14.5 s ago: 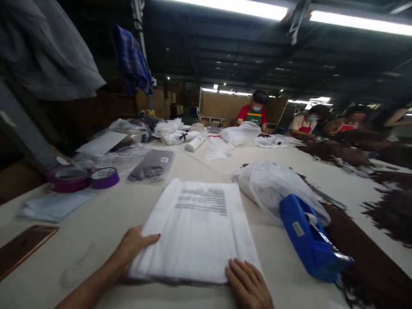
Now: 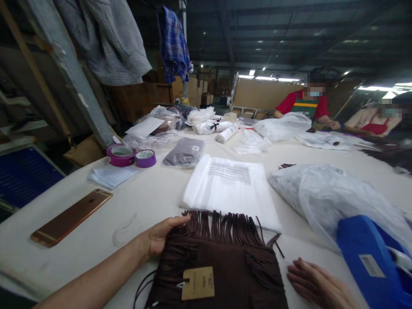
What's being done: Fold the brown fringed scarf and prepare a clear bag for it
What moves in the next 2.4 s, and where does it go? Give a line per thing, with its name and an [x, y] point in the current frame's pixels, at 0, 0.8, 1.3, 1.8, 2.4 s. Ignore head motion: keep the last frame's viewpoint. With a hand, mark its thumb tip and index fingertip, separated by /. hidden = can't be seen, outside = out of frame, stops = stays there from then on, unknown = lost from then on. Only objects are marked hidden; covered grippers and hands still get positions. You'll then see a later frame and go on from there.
brown fringed scarf: [218, 270] [229, 237] [227, 264] [224, 300] outside
left hand: [191, 217]/[197, 231] [221, 217]/[228, 225] unknown

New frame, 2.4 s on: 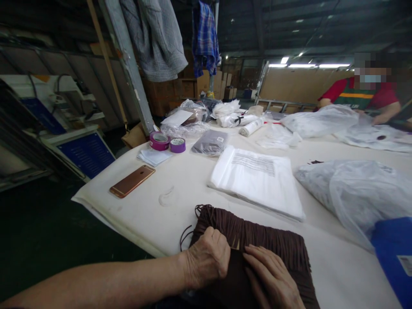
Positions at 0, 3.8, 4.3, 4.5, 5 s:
brown fringed scarf: [245, 262] [237, 232] stops
small clear printed plastic bag: hidden [395, 226] [346, 290] [309, 275] [245, 214]
right hand: [254, 270]/[244, 257] outside/[404, 224] [373, 259]/[367, 259] [344, 266]/[342, 264] [270, 214]/[274, 211]

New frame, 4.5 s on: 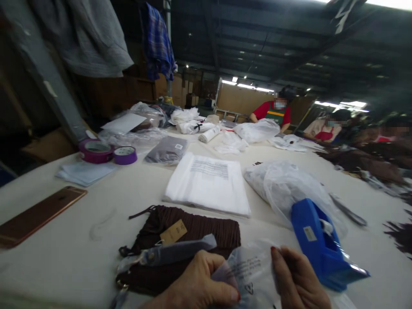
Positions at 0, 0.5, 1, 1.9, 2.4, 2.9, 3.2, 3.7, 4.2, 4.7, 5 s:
brown fringed scarf: [180, 253] [180, 253] [180, 253] [180, 253] [187, 253] [188, 247] [195, 240] stops
small clear printed plastic bag: [251, 273] [199, 227] [196, 235] [201, 241] [196, 234] stops
left hand: [240, 303]/[237, 296] [184, 222]/[178, 214] [190, 256]/[191, 244] [194, 254]/[195, 231] outside unknown
right hand: [270, 257]/[271, 253] [217, 224]/[223, 218] [213, 228]/[216, 222] [218, 248]/[214, 234] [198, 260]/[196, 238] [223, 231]/[222, 217] [215, 200]/[211, 197] [215, 198]/[214, 199] [215, 195]/[213, 199] [214, 193]/[215, 196] [214, 193]/[215, 196]

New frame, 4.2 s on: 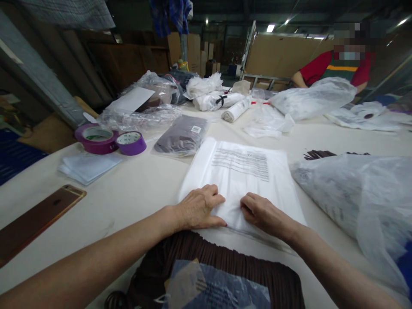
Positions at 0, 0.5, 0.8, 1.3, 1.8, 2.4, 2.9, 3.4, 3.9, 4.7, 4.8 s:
left hand: [223, 227]/[222, 205] [226, 222]/[224, 213] [223, 213]/[221, 217] [223, 203]/[225, 207] [223, 203]/[228, 205] [225, 205]/[234, 205] [226, 201]/[232, 203] [226, 201]/[231, 203] [227, 202]/[229, 205] [222, 201]/[230, 202] [222, 205]/[228, 200]
right hand: [246, 207]/[244, 214] [245, 204]/[246, 210] [246, 205]/[247, 211] [245, 206]/[243, 210] [244, 207]/[242, 209] [244, 205]/[241, 208] [233, 225]/[233, 216] [230, 216]/[228, 216] [222, 217]/[223, 212] [227, 207]/[227, 212] [229, 205]/[228, 211]

